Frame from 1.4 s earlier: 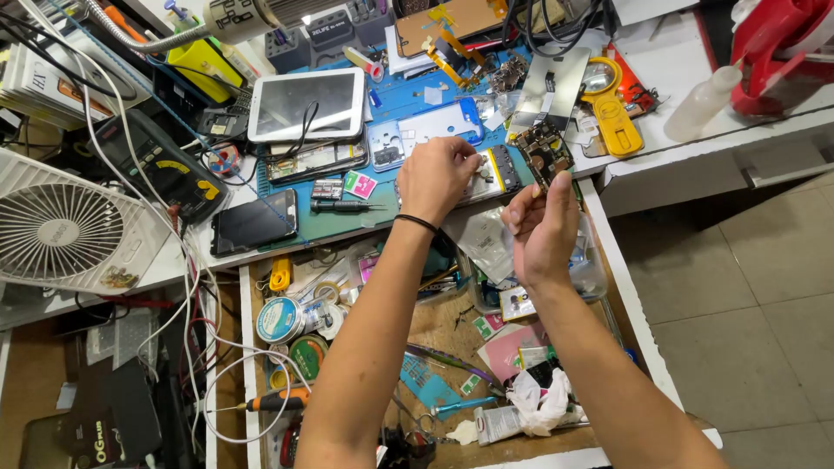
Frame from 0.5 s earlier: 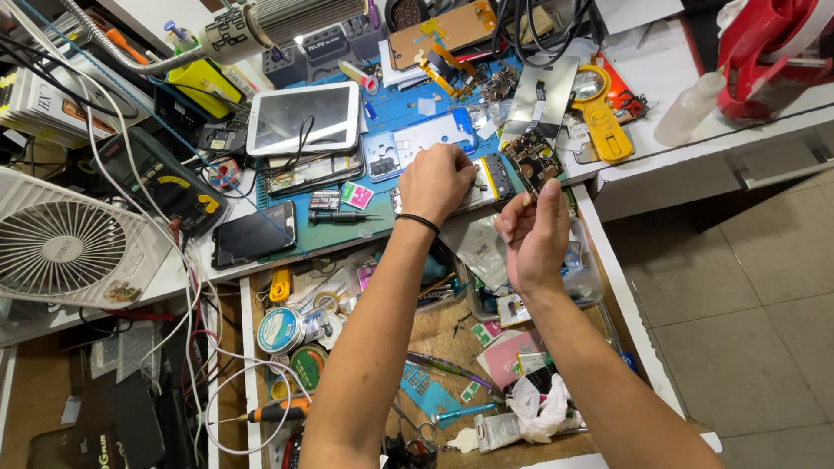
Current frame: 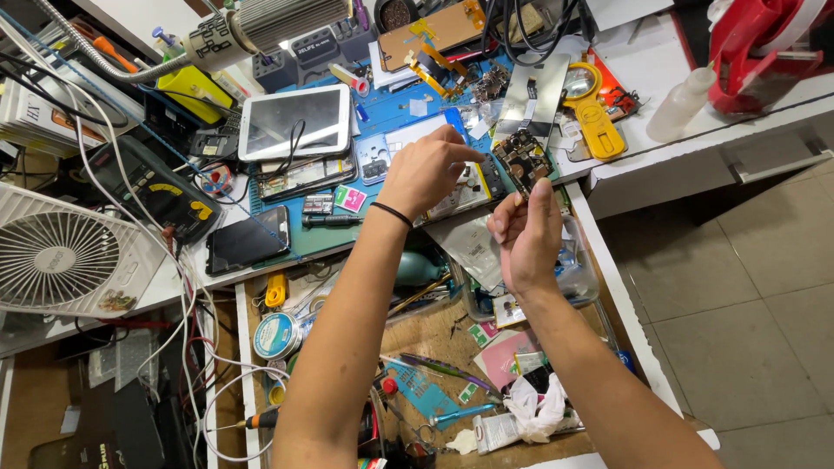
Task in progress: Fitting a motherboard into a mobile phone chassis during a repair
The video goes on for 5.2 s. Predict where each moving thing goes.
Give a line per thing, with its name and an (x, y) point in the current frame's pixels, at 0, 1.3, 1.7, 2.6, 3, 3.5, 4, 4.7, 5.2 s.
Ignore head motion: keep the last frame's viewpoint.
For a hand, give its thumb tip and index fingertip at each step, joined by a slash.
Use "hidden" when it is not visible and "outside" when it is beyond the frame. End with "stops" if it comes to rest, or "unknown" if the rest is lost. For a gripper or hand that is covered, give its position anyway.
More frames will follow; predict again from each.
phone motherboard: (523, 160) (521, 162) (520, 162) (448, 193) (387, 304) (388, 315) (420, 298) stops
tiny camera module: hidden hidden hidden (341, 157) (336, 263) (372, 281) (388, 279) (399, 284) (407, 287)
left hand: (460, 167)/(480, 162) (454, 173)/(465, 167) (456, 173)/(468, 166) (339, 163)/(336, 155) (335, 270)/(336, 260) (371, 287)/(368, 276) (386, 286)/(390, 279) (395, 290)/(402, 281) (404, 295)/(410, 287)
right hand: (547, 186)/(517, 202) (544, 187)/(517, 204) (544, 187)/(517, 204) (478, 199)/(460, 234) (411, 289)/(433, 314) (406, 294)/(426, 324) (429, 254)/(417, 279) (421, 253)/(421, 283) (424, 254)/(427, 284)

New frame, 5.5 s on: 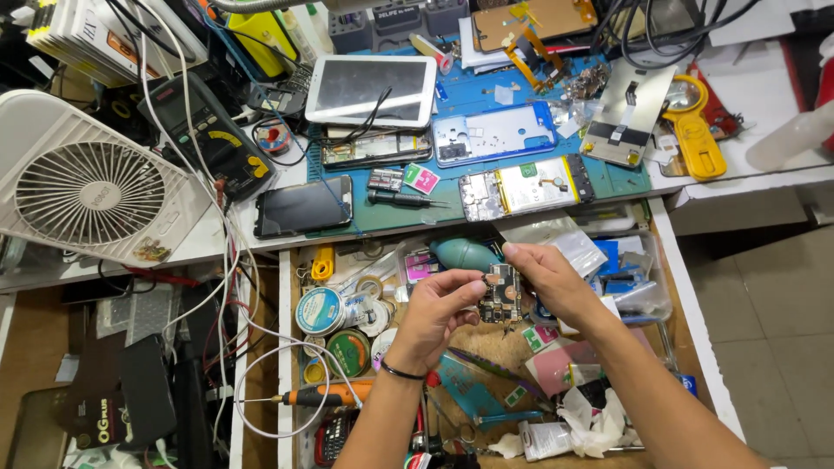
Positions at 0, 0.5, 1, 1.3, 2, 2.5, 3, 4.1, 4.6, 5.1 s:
phone motherboard: (500, 293) (497, 292) (495, 287) (497, 291) (497, 287) (500, 274) (490, 287) (490, 295) stops
left hand: (484, 286)/(486, 277) (482, 284)/(482, 275) (482, 279)/(481, 271) (484, 280)/(482, 272) (484, 280)/(481, 270) (462, 243)/(460, 235) (466, 261)/(466, 258) (464, 269)/(466, 272) stops
right hand: (507, 246)/(502, 278) (507, 244)/(494, 276) (498, 247)/(481, 272) (495, 257)/(488, 279) (489, 257)/(478, 273) (500, 245)/(485, 265) (491, 261)/(488, 284) (486, 272)/(485, 290) stops

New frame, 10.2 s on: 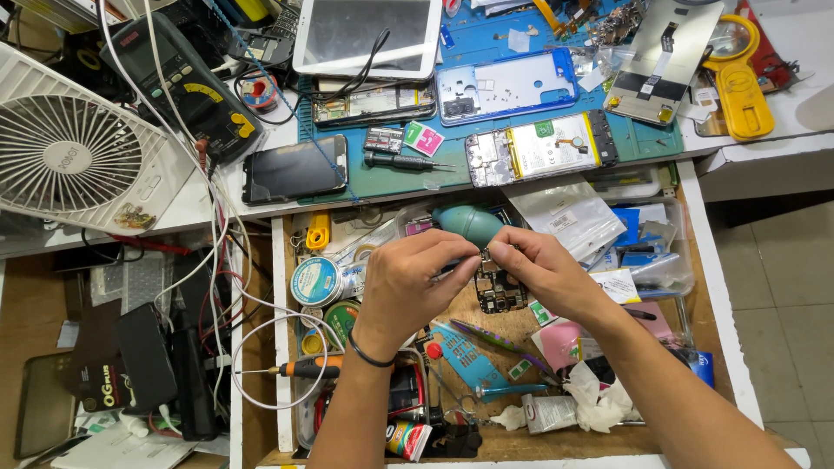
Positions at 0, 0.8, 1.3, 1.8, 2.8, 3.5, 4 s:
phone motherboard: (499, 284) (500, 287) (507, 288) (512, 267) (505, 266) (505, 269) (494, 266)
left hand: (477, 254)/(477, 256) (478, 258)/(480, 258) (481, 260)/(481, 253) (486, 246)/(498, 257) (490, 252)/(492, 259) (493, 255)/(495, 262) (485, 248)/(488, 254)
right hand: (493, 246)/(494, 270) (491, 257)/(488, 270) (495, 255)/(496, 271) (514, 228)/(509, 249) (506, 235)/(497, 252) stops

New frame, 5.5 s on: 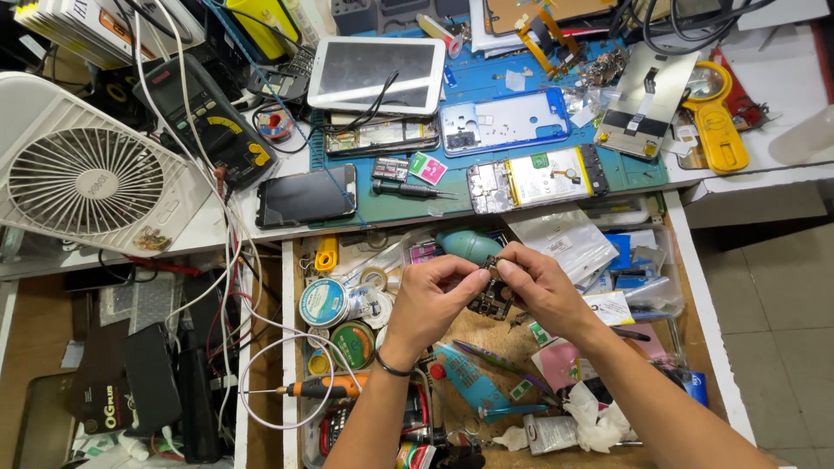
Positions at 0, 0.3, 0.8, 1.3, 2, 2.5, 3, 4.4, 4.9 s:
phone motherboard: (493, 289) (480, 275) (503, 237) (484, 245) (472, 241) (414, 227) (393, 225) stops
left hand: (485, 274)/(486, 279) (469, 264)/(473, 267) (498, 288)/(420, 203) (490, 267)/(429, 219) (478, 263)/(396, 222) (431, 245)/(322, 222) (415, 243)/(298, 223) (418, 248)/(313, 224) (414, 245)/(304, 220)
right hand: (504, 261)/(491, 274) (503, 257)/(486, 278) (535, 229)/(507, 247) (518, 243)/(492, 253) (529, 238)/(481, 240) (556, 206)/(550, 194) (559, 177)/(562, 172) (562, 148)/(560, 153) (556, 169)/(556, 163)

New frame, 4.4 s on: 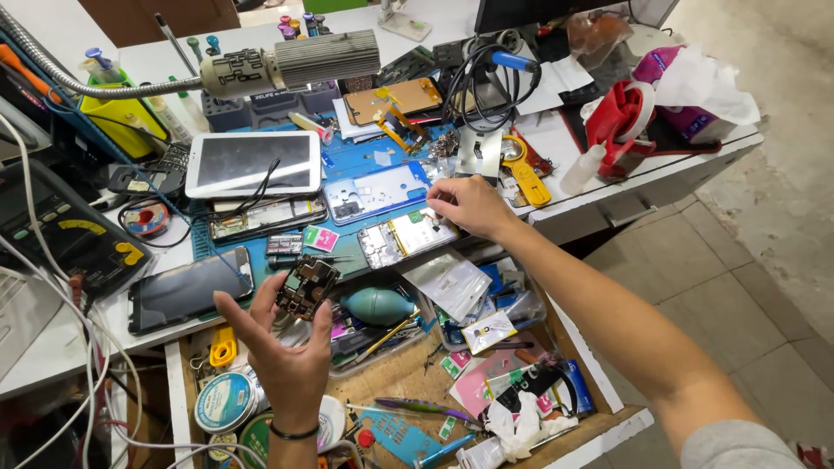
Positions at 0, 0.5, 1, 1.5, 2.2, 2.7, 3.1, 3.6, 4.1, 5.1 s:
small thin flex cable: hidden hidden (431, 214) (437, 218) (431, 216) (427, 218) (430, 217) (408, 184) hidden hidden
right hand: (430, 203)/(429, 206) (429, 219)/(429, 215) (434, 227)/(438, 215) (438, 223)/(438, 217) (433, 225)/(426, 214) (436, 224)/(433, 216) (436, 221)/(430, 215) (419, 185)/(414, 180) (402, 165)/(393, 158) (426, 260)/(414, 243)

